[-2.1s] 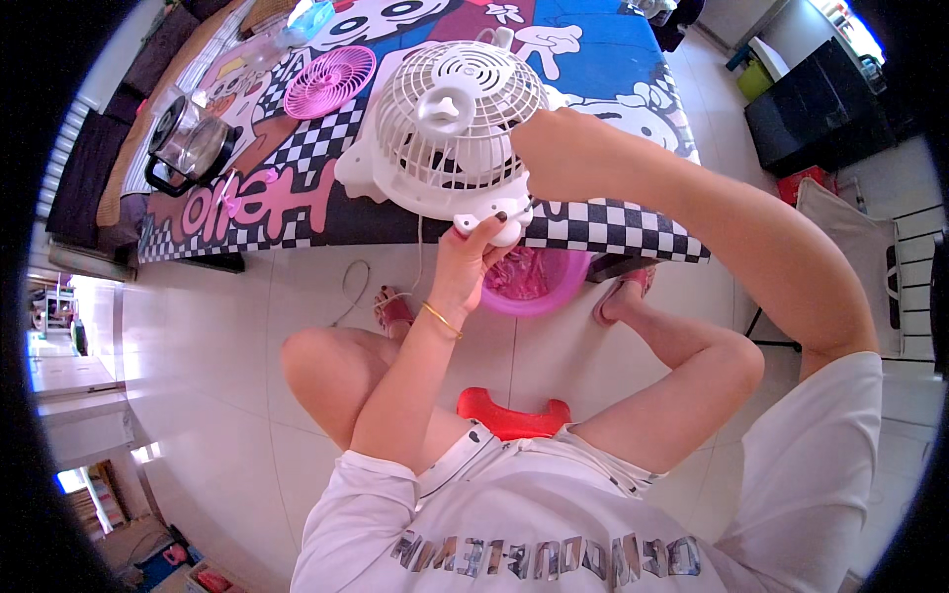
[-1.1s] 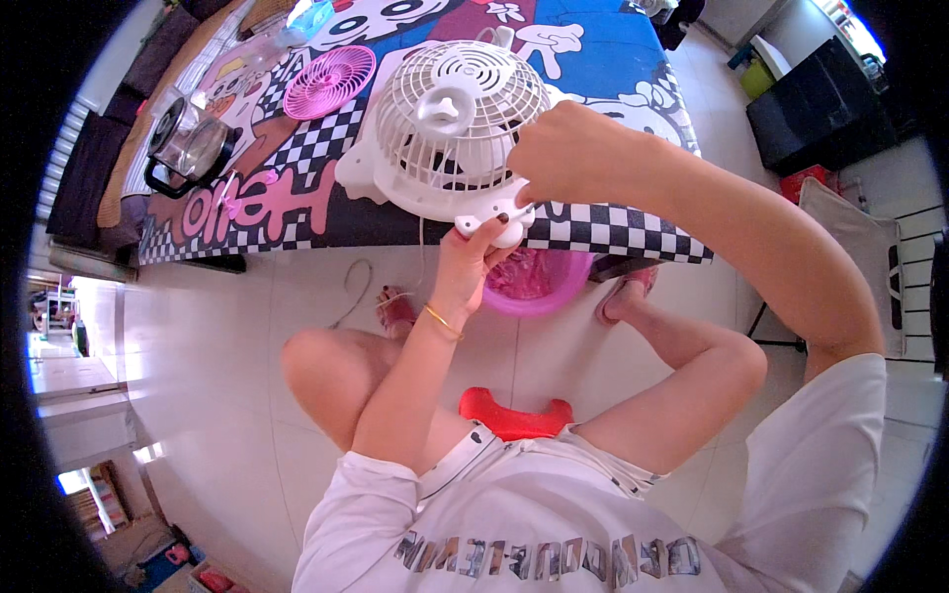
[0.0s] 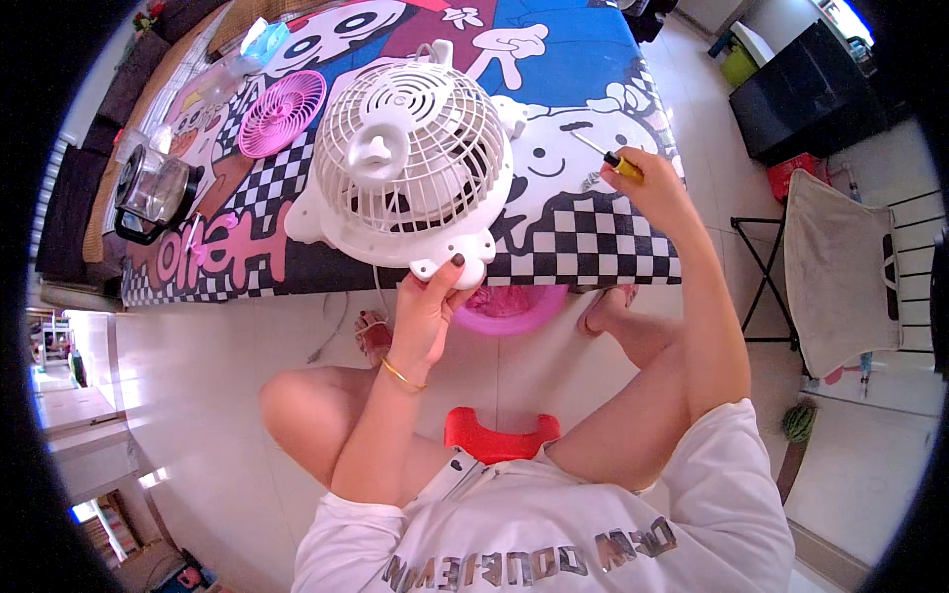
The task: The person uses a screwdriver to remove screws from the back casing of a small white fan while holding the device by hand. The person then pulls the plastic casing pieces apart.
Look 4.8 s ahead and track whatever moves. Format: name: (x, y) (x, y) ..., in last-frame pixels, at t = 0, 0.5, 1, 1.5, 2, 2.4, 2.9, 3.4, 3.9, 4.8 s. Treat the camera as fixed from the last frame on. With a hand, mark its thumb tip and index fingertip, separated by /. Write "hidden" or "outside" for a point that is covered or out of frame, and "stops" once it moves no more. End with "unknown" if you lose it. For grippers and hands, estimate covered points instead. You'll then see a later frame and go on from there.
yellow-handled screwdriver: (614, 160) (561, 172) (454, 240) (437, 251) (407, 265) (412, 270) (407, 269) (410, 262) (412, 255) (426, 236)
right hand: (604, 170)/(619, 171) (573, 190)/(566, 162) (473, 233)/(463, 191) (445, 259)/(433, 229) (419, 268)/(426, 237) (438, 265)/(422, 238) (413, 255)/(413, 216) (393, 254)/(390, 211) (397, 244)/(418, 196) (424, 240)/(441, 194)

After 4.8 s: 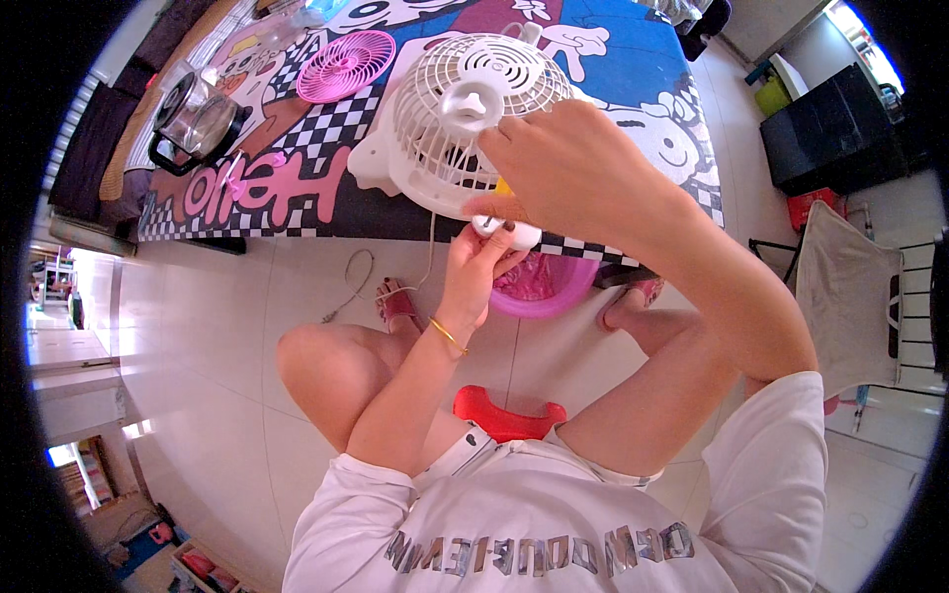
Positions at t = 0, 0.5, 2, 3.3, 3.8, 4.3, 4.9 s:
yellow-handled screwdriver: (501, 190) (491, 197) (484, 192) (488, 204) (497, 194) (485, 217) (490, 207)
right hand: (497, 194)/(522, 154) (498, 191)/(504, 154) (497, 205)/(498, 181) (512, 193)/(484, 169) (529, 192)/(532, 159) (499, 209)/(498, 179) (502, 198)/(499, 174)

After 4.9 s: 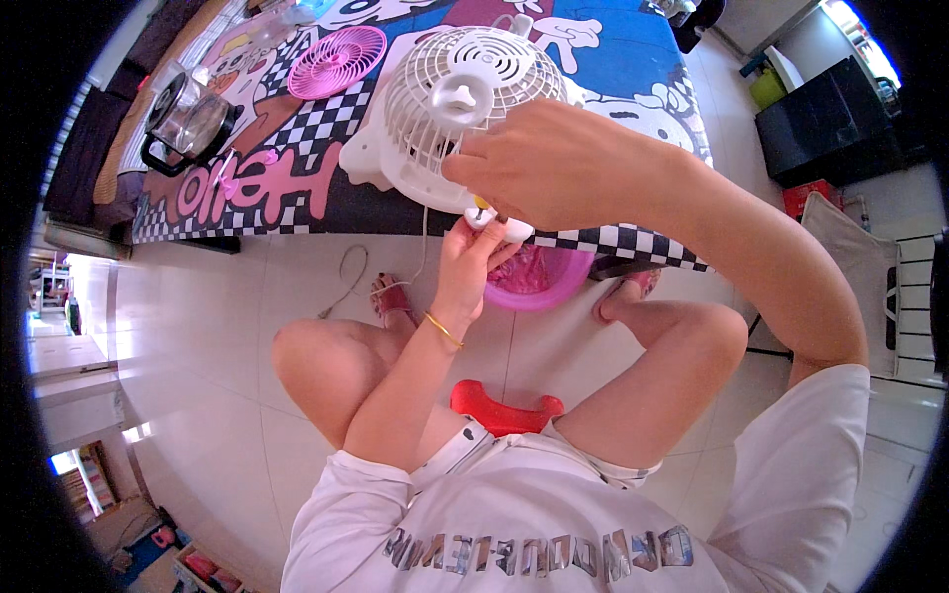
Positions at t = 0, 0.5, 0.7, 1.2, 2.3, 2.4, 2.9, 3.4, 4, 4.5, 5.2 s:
right hand: (494, 190)/(491, 167) (509, 166)/(523, 158) (513, 220)/(494, 192) (509, 213)/(513, 192) (492, 194)/(511, 170) (486, 197)/(509, 173) (493, 203)/(509, 177) (496, 201)/(491, 173) (489, 206)/(479, 190) (496, 191)/(496, 175) (506, 204)/(495, 190)

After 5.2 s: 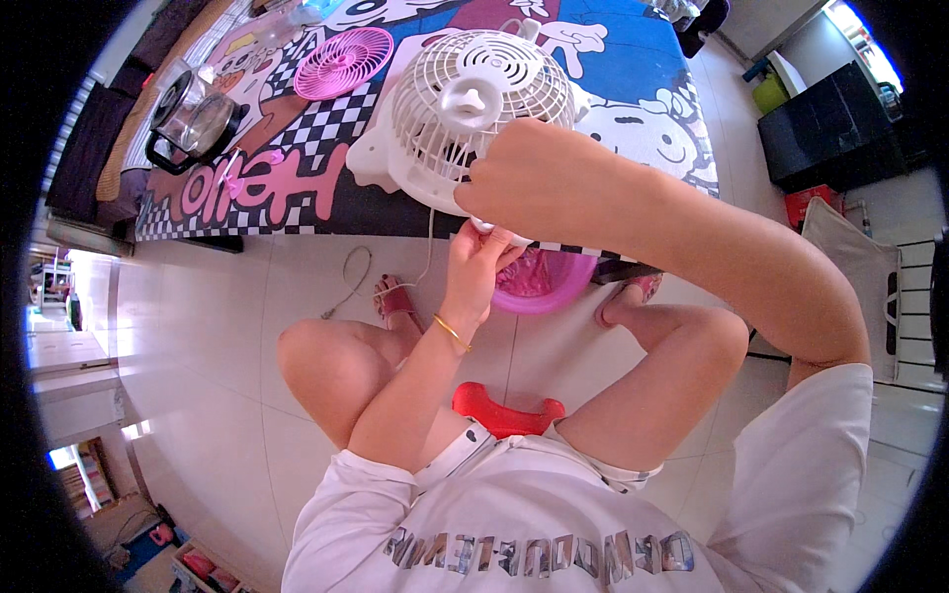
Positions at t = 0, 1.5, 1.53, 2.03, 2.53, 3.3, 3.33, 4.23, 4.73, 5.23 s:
yellow-handled screwdriver: hidden (618, 107) (624, 108) (654, 153) (643, 160) (640, 151) (639, 150) (529, 204) (546, 171) (564, 163)
right hand: (512, 208)/(501, 194) (622, 115)/(624, 128) (628, 118)/(629, 129) (648, 165)/(656, 161) (638, 170)/(646, 167) (638, 169)/(634, 162) (635, 168)/(631, 163) (540, 211)/(530, 189) (558, 192)/(560, 170) (581, 162)/(577, 137)

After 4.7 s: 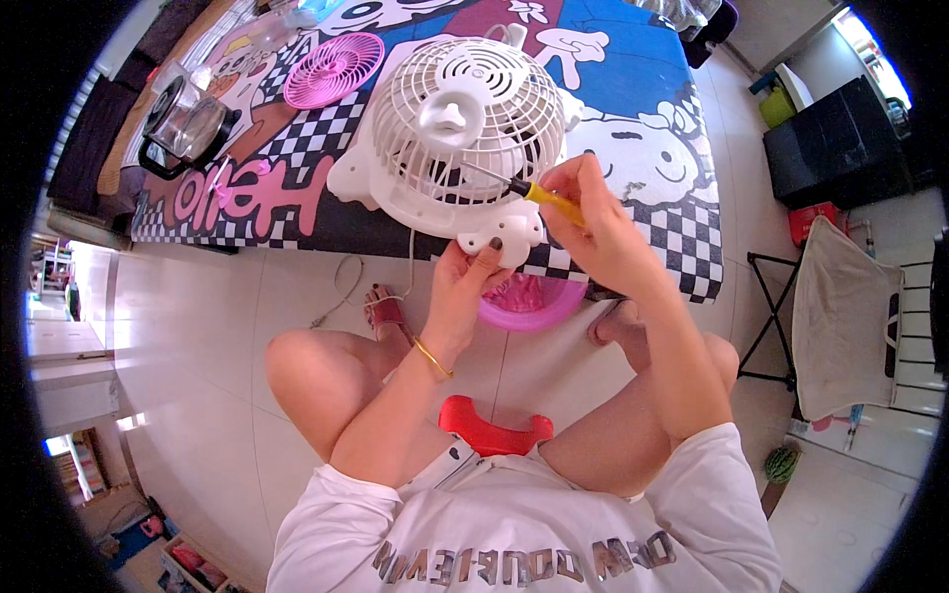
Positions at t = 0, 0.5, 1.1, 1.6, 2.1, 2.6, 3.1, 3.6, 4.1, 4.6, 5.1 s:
yellow-handled screwdriver: (534, 193) (549, 188) (519, 200) (502, 210) (505, 188) (506, 194) (498, 184) (506, 187) (505, 167) (506, 182) (495, 181)
left hand: (494, 240)/(494, 225) (486, 242)/(488, 226) (485, 243)/(486, 225) (483, 243)/(485, 226) (489, 230)/(485, 242) (493, 216)/(478, 195) (509, 213)/(487, 193) (508, 208)/(496, 182) (503, 194)/(493, 171) (520, 198)/(505, 164) (502, 200)/(493, 170)
right hand: (545, 216)/(548, 192) (568, 187)/(564, 160) (537, 202)/(511, 162) (527, 206)/(476, 173) (514, 181)/(492, 155) (491, 194)/(514, 180) (484, 187)/(518, 175) (514, 184)/(511, 161) (498, 176)/(514, 149) (503, 191)/(518, 168) (503, 195)/(490, 168)

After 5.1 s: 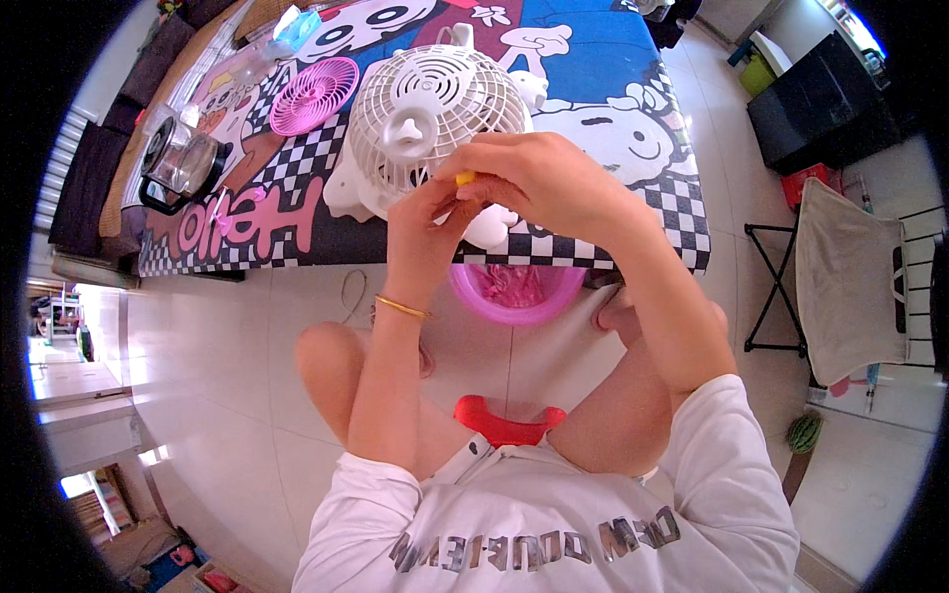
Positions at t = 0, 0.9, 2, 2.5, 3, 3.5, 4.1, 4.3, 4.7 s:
yellow-handled screwdriver: (466, 181) (478, 172) (481, 165) (470, 173) (469, 175) (489, 173) (479, 182) (479, 191) hidden
right hand: (470, 192)/(456, 169) (478, 180)/(468, 156) (462, 180)/(485, 160) (467, 178)/(476, 153) (456, 188)/(470, 169) (474, 163)/(490, 155) (484, 172)/(485, 149) (501, 176)/(481, 161) (483, 182)/(472, 165)

